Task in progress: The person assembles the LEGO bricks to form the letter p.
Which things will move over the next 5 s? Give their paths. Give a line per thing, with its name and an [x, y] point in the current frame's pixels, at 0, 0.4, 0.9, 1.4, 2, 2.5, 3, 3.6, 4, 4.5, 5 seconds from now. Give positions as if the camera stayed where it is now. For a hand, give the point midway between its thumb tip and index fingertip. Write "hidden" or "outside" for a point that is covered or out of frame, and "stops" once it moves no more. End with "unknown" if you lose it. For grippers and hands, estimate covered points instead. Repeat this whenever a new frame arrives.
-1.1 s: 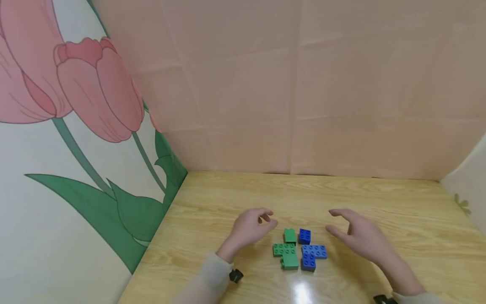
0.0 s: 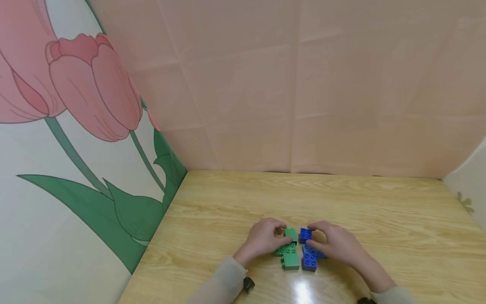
green square brick: [290, 235] [291, 233] [291, 234] [291, 232] [289, 224] [292, 218] stops
dark blue square brick: [305, 236] [306, 233] [306, 233] [309, 229] [311, 224] [312, 223] [314, 220] [314, 216] [311, 214] [308, 211] [302, 209]
left hand: [299, 233] [300, 233] [299, 234] [299, 231] [299, 224] [301, 219] [302, 214] stops
right hand: [316, 235] [316, 234] [317, 233] [320, 229] [322, 225] [322, 222] [324, 220] [324, 216] [322, 213] [318, 211] [312, 208]

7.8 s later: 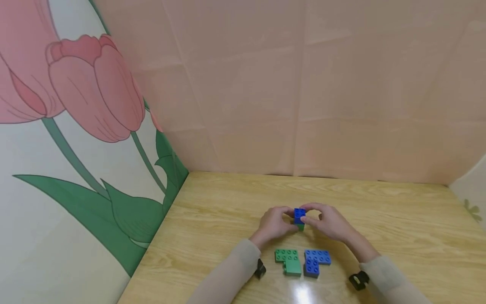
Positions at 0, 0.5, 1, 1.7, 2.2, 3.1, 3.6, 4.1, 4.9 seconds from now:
light blue long flat brick: [317, 256] [317, 256] [317, 256] [317, 256] [317, 256] [318, 252] [317, 249] [317, 245] [316, 228]
right hand: [309, 214] [311, 214] [318, 215] [323, 228] [327, 237] [328, 253] [328, 250] [328, 245] [327, 229]

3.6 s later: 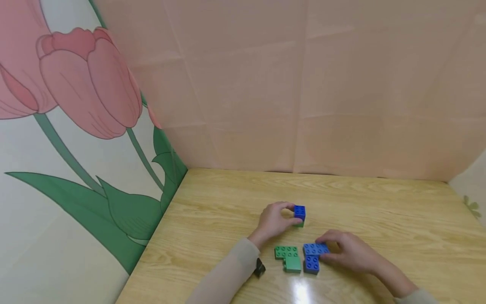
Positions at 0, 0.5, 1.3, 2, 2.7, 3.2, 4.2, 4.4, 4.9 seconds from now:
light blue long flat brick: [316, 249] [316, 245] [315, 228] [312, 215] [310, 208] stops
right hand: [327, 250] [327, 246] [326, 229] [323, 216] [322, 208] [318, 208] stops

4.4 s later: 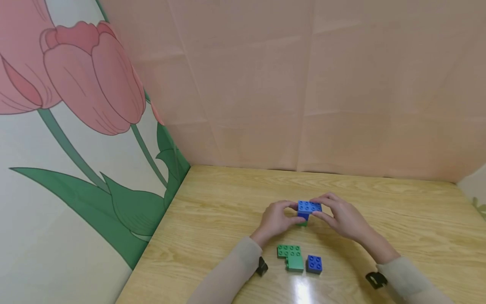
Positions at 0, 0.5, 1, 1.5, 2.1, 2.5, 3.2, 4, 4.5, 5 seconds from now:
right hand: [321, 208] [321, 209] [320, 209] [321, 208] [326, 209] [323, 217] [307, 245] [296, 267] stops

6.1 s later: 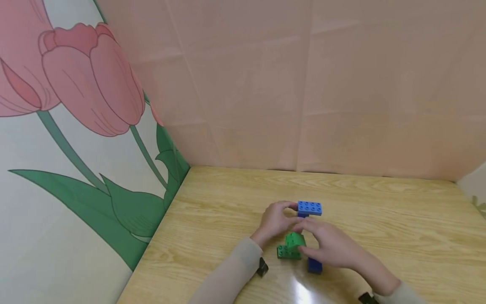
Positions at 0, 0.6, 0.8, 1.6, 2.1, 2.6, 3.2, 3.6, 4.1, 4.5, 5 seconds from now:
green square brick: [295, 241] [298, 215] [300, 210] [305, 201] stops
right hand: [303, 242] [311, 216] [312, 211] [317, 200] [317, 201] [317, 201] [316, 202] [317, 202] [317, 202] [328, 206] [325, 231]

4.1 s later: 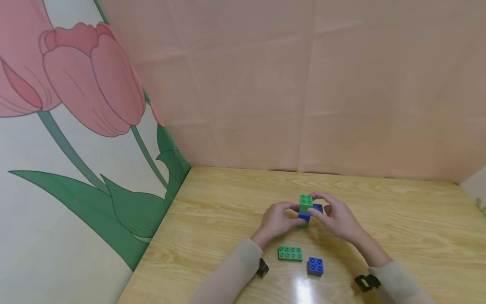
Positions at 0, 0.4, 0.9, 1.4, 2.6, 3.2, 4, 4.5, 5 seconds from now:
dark blue square brick: [315, 266] [315, 266] [315, 266] [315, 266] [317, 248] [320, 231] [327, 207] [325, 204] [325, 203]
right hand: [319, 203] [329, 208] [326, 233] [322, 254] [326, 250] [332, 231] [338, 209] [336, 204] [335, 203]

